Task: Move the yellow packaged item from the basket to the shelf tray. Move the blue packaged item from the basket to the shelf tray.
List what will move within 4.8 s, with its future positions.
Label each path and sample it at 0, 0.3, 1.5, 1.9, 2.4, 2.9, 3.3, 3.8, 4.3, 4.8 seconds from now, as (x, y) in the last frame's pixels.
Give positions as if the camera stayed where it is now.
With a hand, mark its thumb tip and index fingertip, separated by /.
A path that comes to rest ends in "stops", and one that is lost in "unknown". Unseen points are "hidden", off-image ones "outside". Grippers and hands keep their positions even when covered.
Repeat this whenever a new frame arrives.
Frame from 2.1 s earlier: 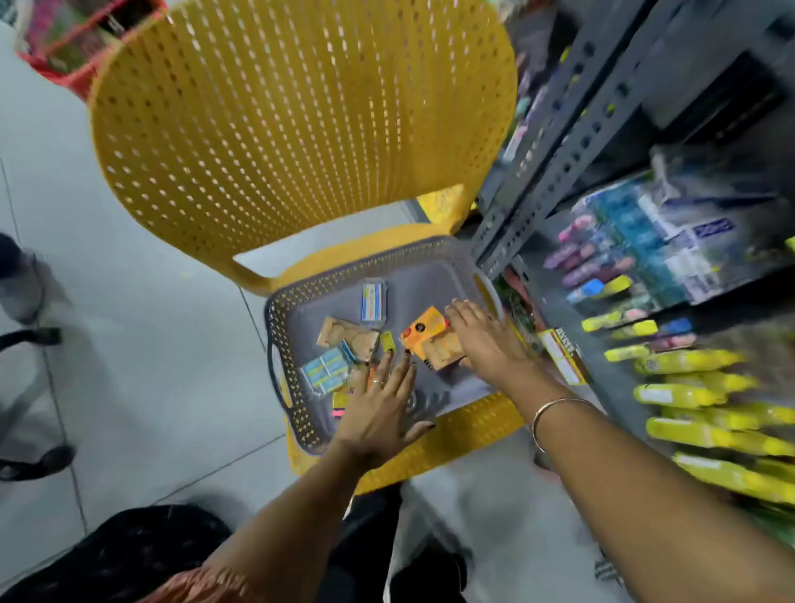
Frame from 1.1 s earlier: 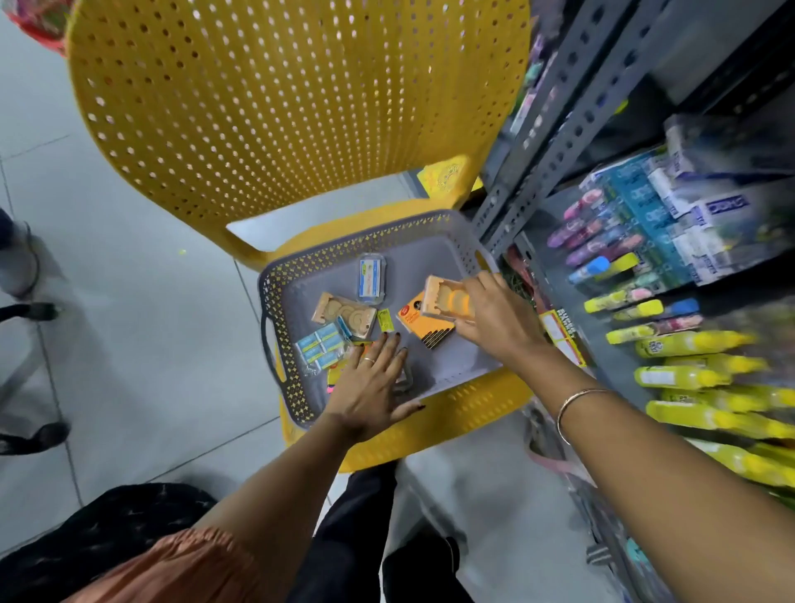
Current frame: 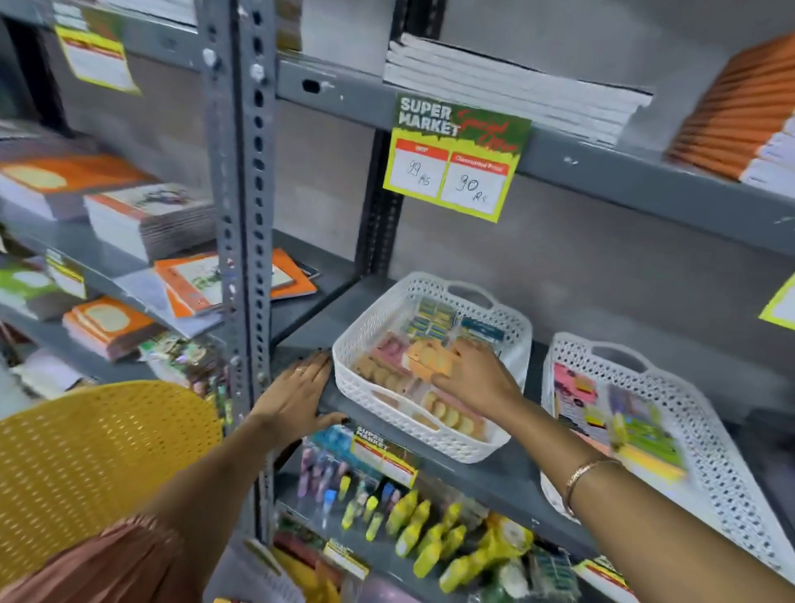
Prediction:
yellow-orange biscuit-shaped eraser pack: (431, 361) (393, 363) (383, 365) stops
small clear box with blue label: outside outside outside outside outside (300, 413) (591, 358) outside outside outside
left hand: (349, 414)/(332, 352) (351, 414)/(335, 354) (192, 591)/(175, 558) outside outside (239, 524)/(227, 497) (477, 408)/(455, 379) outside outside outside
right hand: (429, 375)/(448, 355) (393, 375)/(410, 348) outside outside outside (305, 432)/(300, 388) (571, 372)/(573, 342) outside outside outside

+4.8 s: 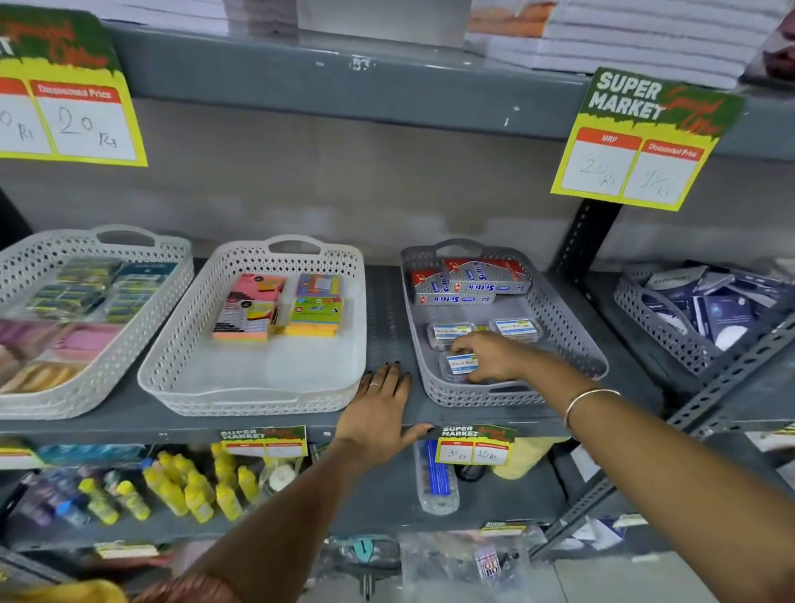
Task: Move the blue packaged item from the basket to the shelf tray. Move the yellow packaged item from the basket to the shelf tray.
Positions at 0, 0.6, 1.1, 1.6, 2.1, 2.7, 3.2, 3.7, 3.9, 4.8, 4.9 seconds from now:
small clear box with blue label: (461, 366) (460, 367) hidden hidden hidden hidden hidden hidden hidden (374, 370) (374, 370)
orange-yellow sticky note pack with black stripes: outside outside outside outside outside outside outside outside outside (227, 340) (236, 351)
left hand: (432, 419)/(408, 364) (430, 417)/(407, 364) (252, 506)/(250, 469) outside outside outside outside outside outside (161, 386)/(176, 328) (161, 386)/(184, 326)
right hand: (468, 377)/(454, 350) (454, 370)/(446, 336) (158, 321)/(167, 311) outside outside outside outside outside outside (220, 367)/(245, 313) (228, 377)/(252, 323)

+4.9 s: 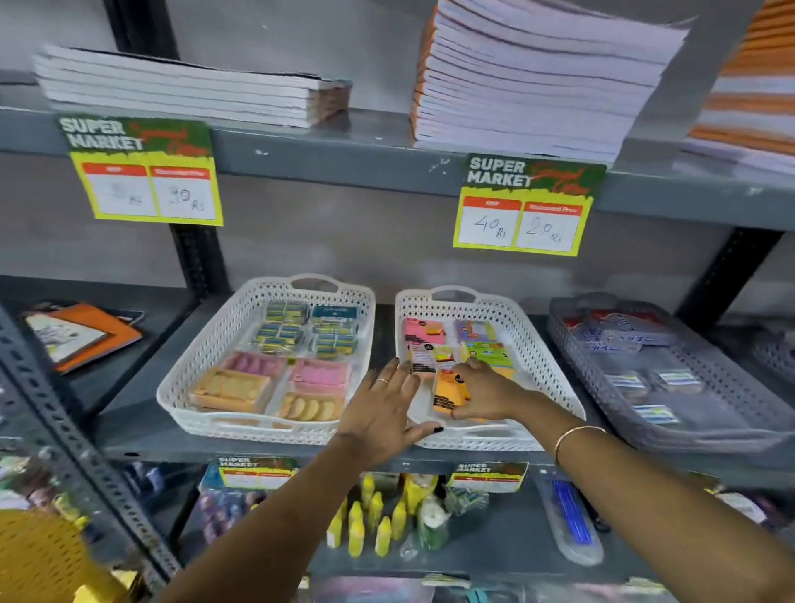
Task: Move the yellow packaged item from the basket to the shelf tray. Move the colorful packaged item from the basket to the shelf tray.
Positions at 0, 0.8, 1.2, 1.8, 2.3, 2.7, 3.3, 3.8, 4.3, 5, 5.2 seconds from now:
orange-yellow sticky note pack with black stripes: (451, 390) (435, 404) (446, 403) stops
colorful yellow and pink sticky note pack: outside outside outside outside outside outside outside outside (137, 419) (504, 368) (507, 401)
left hand: (439, 420)/(418, 367) (438, 418)/(420, 376) (424, 399)/(399, 346) (113, 572)/(64, 562) outside outside outside outside (136, 535)/(94, 504) (472, 405)/(434, 379) (481, 408)/(446, 374)
right hand: (449, 414)/(453, 365) (437, 426)/(427, 382) (423, 381)/(423, 356) (119, 428)/(99, 410) outside outside outside outside (171, 446)/(171, 377) (511, 397)/(507, 355) (515, 420)/(517, 387)

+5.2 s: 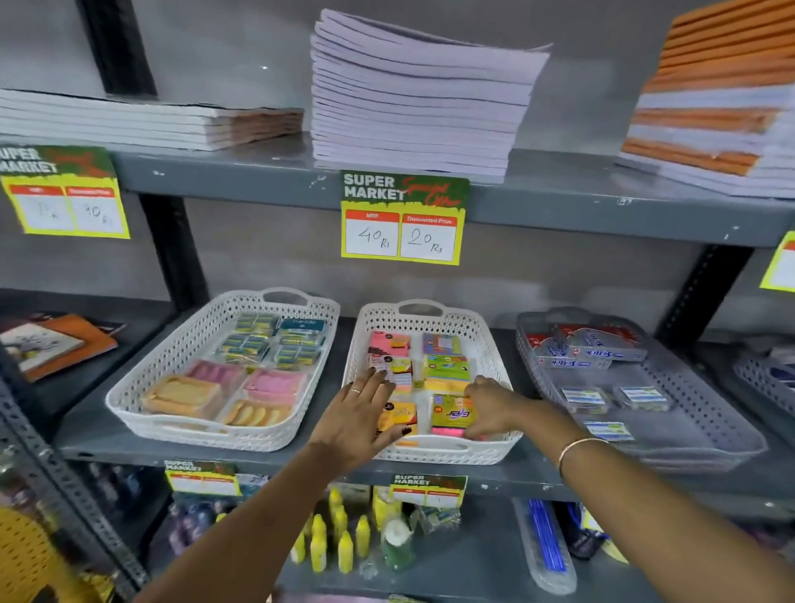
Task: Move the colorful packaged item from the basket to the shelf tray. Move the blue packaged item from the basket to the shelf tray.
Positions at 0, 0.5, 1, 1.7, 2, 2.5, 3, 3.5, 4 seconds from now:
left hand: (410, 418)/(390, 386) (408, 424)/(391, 391) (406, 424)/(392, 391) outside outside outside outside outside outside
right hand: (460, 434)/(469, 401) (462, 436)/(461, 409) (455, 433)/(450, 393) (68, 528)/(44, 503) outside outside outside outside outside

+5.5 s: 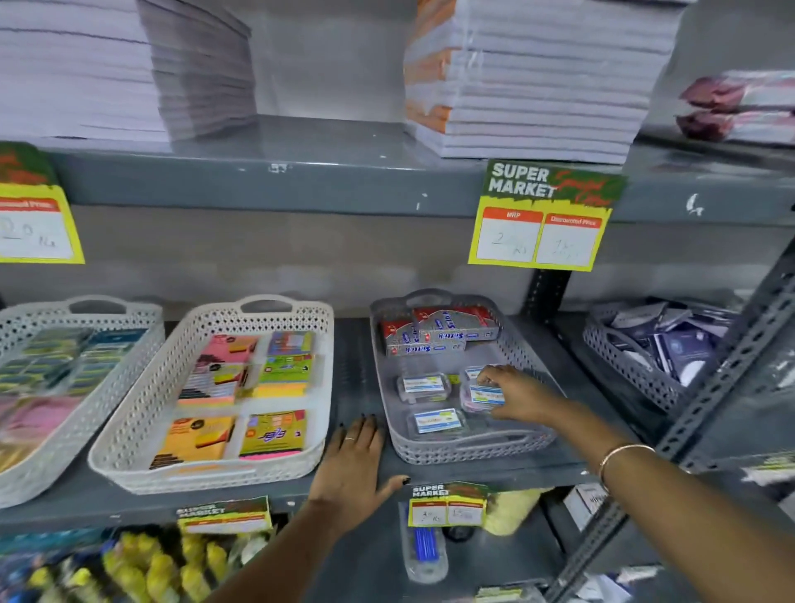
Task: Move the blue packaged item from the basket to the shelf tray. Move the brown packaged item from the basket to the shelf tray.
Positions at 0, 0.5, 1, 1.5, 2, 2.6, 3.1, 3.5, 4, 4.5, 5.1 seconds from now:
small clear box with blue label: (483, 394) (496, 413) (500, 412) (499, 413) hidden hidden hidden hidden hidden hidden hidden
left hand: (404, 468)/(369, 460) (405, 470)/(377, 428) (399, 474)/(378, 421) (405, 472)/(380, 421) (209, 587)/(203, 535) outside outside outside outside outside outside
right hand: (490, 412)/(482, 382) (507, 423)/(491, 397) (511, 423)/(497, 398) (503, 417)/(482, 371) (216, 392)/(188, 351) outside outside outside outside outside outside

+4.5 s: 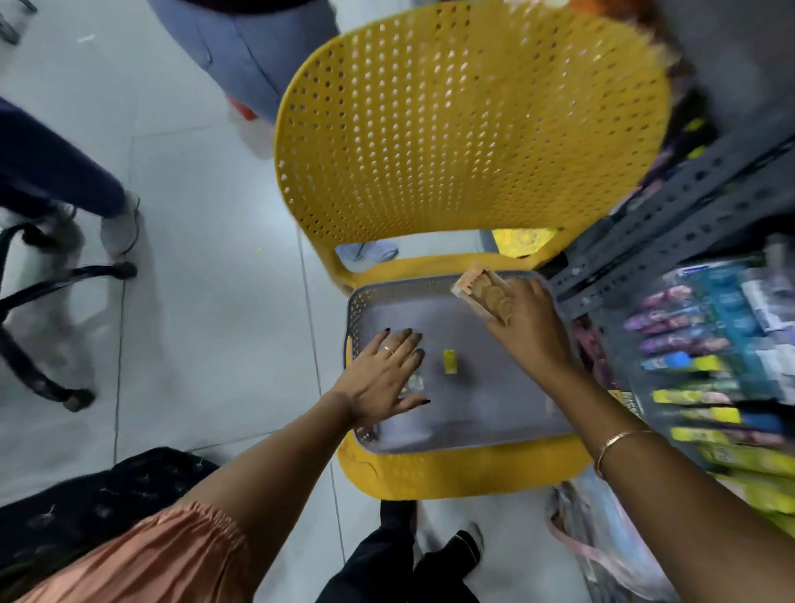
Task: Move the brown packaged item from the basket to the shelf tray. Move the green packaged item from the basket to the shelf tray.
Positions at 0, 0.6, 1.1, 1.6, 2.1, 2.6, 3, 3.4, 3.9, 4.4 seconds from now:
brown biscuit-shaped eraser pack: (486, 296) hidden hidden hidden outside outside outside stops
green-blue eraser multipack: (414, 383) (414, 383) (414, 383) (414, 383) (414, 383) (414, 383) (414, 383) (414, 383) (391, 374) (436, 373)
left hand: (428, 392)/(410, 353) outside unknown

